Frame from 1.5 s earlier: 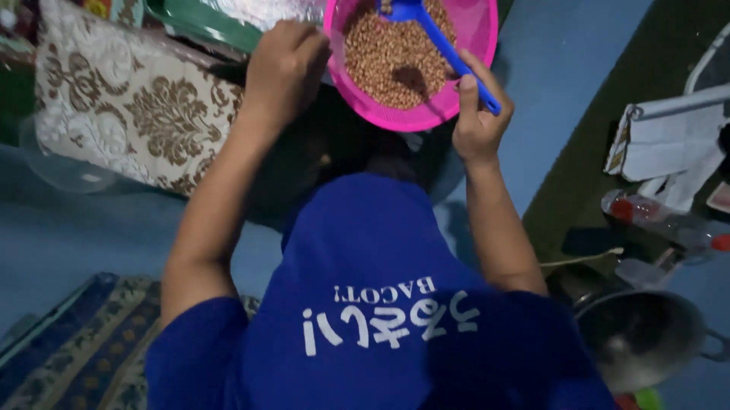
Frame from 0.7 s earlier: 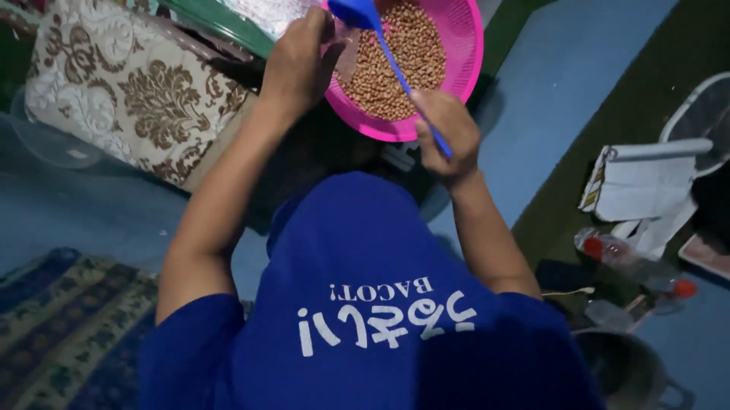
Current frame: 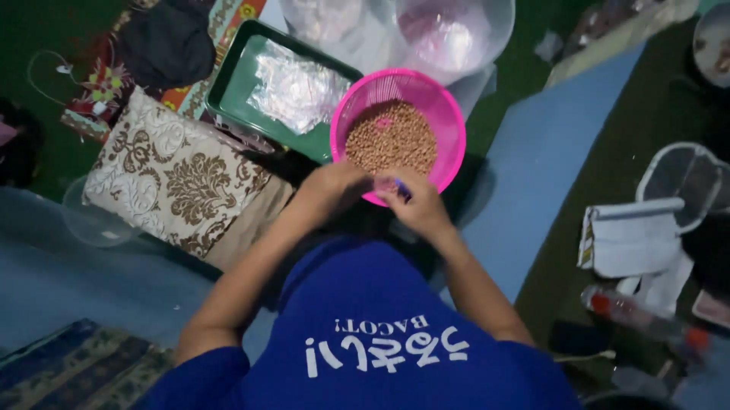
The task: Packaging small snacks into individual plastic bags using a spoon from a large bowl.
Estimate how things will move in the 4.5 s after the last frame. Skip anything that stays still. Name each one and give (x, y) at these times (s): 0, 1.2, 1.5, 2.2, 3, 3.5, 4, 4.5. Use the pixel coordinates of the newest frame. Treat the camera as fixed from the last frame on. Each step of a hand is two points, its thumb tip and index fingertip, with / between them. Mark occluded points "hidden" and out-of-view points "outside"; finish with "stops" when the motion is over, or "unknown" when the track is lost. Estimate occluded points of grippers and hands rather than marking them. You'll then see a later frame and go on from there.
blue plastic spoon: (403, 191) (517, 165) (428, 97) (378, 190) (359, 168) (367, 164) (391, 179) (383, 178)
small clear plastic bag: hidden hidden hidden hidden hidden (335, 167) (360, 180) (352, 175)
left hand: (364, 186)/(368, 183) (338, 206)/(334, 189) (322, 224)/(323, 208) (256, 82)/(258, 65) (260, 69)/(262, 64) (326, 168)/(325, 152) (357, 187)/(353, 181) (348, 178)/(346, 180)
right hand: (382, 194)/(387, 174) (566, 164)/(571, 162) (385, 69)/(378, 32) (330, 182)/(339, 178) (324, 161)/(324, 145) (339, 163)/(338, 156) (353, 185)/(364, 174) (361, 183)/(365, 180)

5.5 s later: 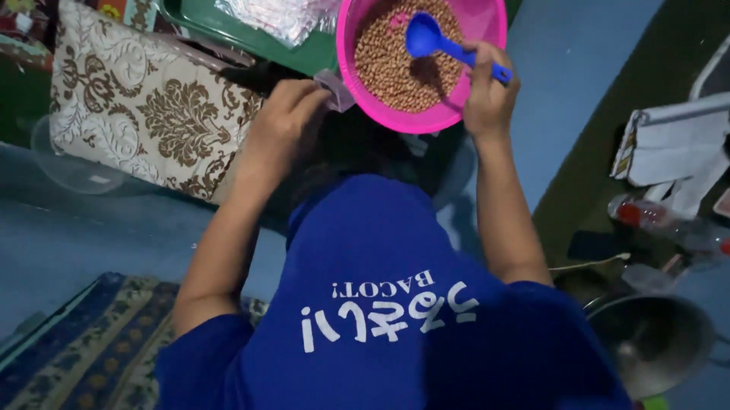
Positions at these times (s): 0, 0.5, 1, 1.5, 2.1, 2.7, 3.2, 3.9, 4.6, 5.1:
blue plastic spoon: (454, 50) (399, 49) (422, 45) (431, 56) (421, 57) (411, 69) (396, 87) (394, 115) (386, 118) (584, 31)
small clear plastic bag: (334, 91) (318, 84) (305, 75) (324, 63) (329, 85) (328, 54) (333, 49) (353, 117) (348, 129) outside
left hand: (323, 106)/(324, 89) (310, 100)/(310, 88) (302, 91)/(302, 81) (318, 72)/(319, 65) (316, 81)/(318, 73) (323, 58)/(323, 37) (327, 57)/(323, 37) (341, 132)/(345, 123) (343, 137)/(342, 131) (282, 143)/(279, 122)
right hand: (478, 56)/(465, 45) (414, 74)/(413, 56) (436, 74)/(438, 52) (444, 90)/(448, 66) (435, 91)/(438, 70) (435, 114)/(434, 87) (408, 141)/(409, 114) (360, 123)/(364, 112) (355, 131)/(359, 128) (646, 42)/(659, 20)

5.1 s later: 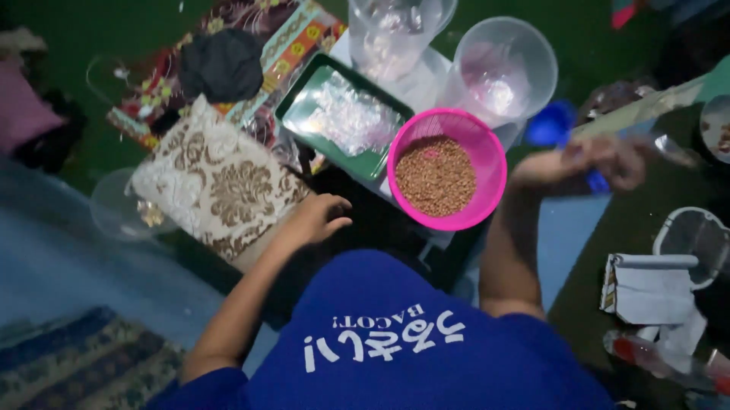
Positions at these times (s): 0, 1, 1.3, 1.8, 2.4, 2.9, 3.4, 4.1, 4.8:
blue plastic spoon: (570, 148) (405, 212) (401, 211) (410, 201) (400, 198) (417, 207) (414, 197) (425, 212) (463, 150)
small clear plastic bag: hidden hidden hidden hidden (367, 196) (372, 200) (385, 196) (380, 198) (382, 160)
left hand: (345, 221)/(346, 206) (328, 139)/(329, 132) (336, 120)/(338, 112) (325, 120)/(326, 121) (364, 197)/(367, 193) (366, 204)/(367, 200) (382, 201)/(381, 194) (371, 206)/(375, 203) (374, 167)/(376, 159)
right hand: (603, 155)/(606, 144) (387, 217)/(390, 214) (383, 210)/(383, 208) (384, 205)/(386, 193) (370, 175)/(373, 170) (374, 207)/(378, 201) (380, 203)/(389, 194) (388, 200)/(395, 204) (461, 152)/(457, 147)

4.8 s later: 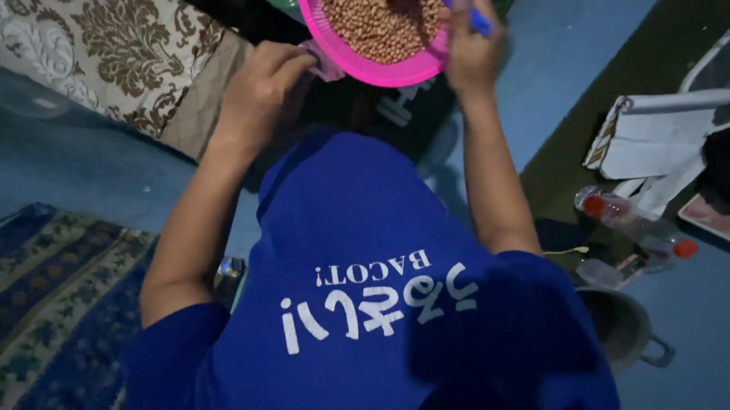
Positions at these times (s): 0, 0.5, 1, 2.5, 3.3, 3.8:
blue plastic spoon: (462, 9) (414, 12) (412, 0) (390, 75) (432, 59) outside
small clear plastic bag: (323, 61) (297, 49) (285, 7) (337, 71) hidden hidden
left hand: (312, 76)/(313, 63) (284, 53)/(287, 41) (276, 22)/(277, 8) (328, 81)/(331, 44) (313, 87)/(300, 46) (266, 115)/(263, 94)
right hand: (458, 14)/(453, 1) (436, 34)/(436, 11) (430, 39)/(430, 11) (352, 79)/(352, 65) (440, 11)/(433, 6) outside

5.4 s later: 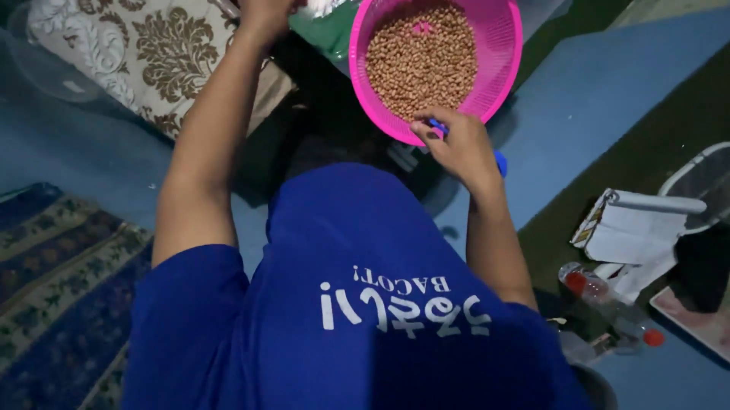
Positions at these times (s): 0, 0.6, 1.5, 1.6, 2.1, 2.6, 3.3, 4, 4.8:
blue plastic spoon: (469, 145) (448, 143) (475, 139) (467, 142) (452, 164) (443, 137) (456, 153) (471, 72) (514, 92)
small clear plastic bag: hidden (386, 120) (441, 111) (432, 122) (405, 125) (412, 131) (410, 118) (386, 97) (416, 72)
left hand: outside (387, 104)/(381, 94) (421, 132)/(420, 123) (424, 136)/(424, 126) (394, 128)/(392, 126) (404, 147)/(407, 137) (391, 144)/(403, 134) (379, 102)/(384, 91) (407, 75)/(419, 66)
right hand: (417, 134)/(415, 121) (402, 156)/(435, 97) (435, 137)/(452, 129) (426, 140)/(441, 126) (416, 133)/(419, 138) (413, 139)/(415, 133) (413, 136)/(417, 129) (482, 94)/(485, 75) (529, 122)/(526, 100)

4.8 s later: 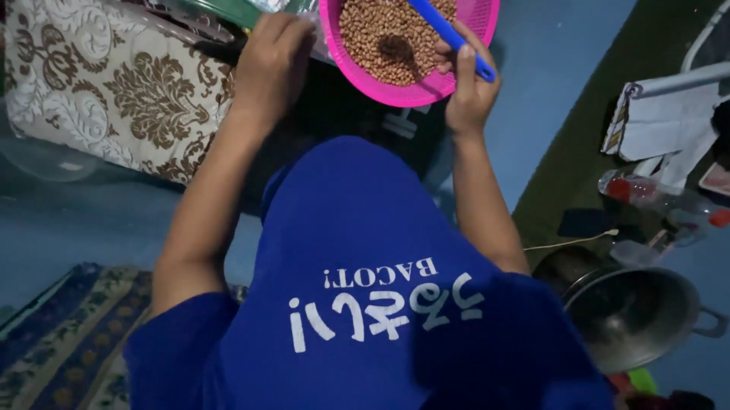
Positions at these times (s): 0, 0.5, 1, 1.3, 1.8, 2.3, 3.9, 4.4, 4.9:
blue plastic spoon: (439, 25) (394, 43) (426, 116) (403, 106) (404, 117) (396, 109) (366, 109) (353, 79) (390, 101)
small clear plastic bag: (317, 36) (348, 20) (364, 101) (360, 106) (361, 121) (358, 118) hidden hidden hidden
small clear plastic bag: hidden hidden hidden hidden hidden hidden hidden outside (324, 79)
left hand: (311, 43)/(316, 29) (338, 21)/outside (352, 98)/(346, 99) (348, 123)/(349, 94) (355, 123)/(352, 121) (354, 126)/(349, 123) unknown
right hand: (465, 54)/(457, 29) (415, 108)/(417, 81) (389, 96)/(390, 73) (368, 119)/(368, 103) (365, 122)/(366, 116) (364, 120)/(366, 116) (335, 109)/(349, 105) (316, 94)/(321, 70) (333, 82)/(339, 64)

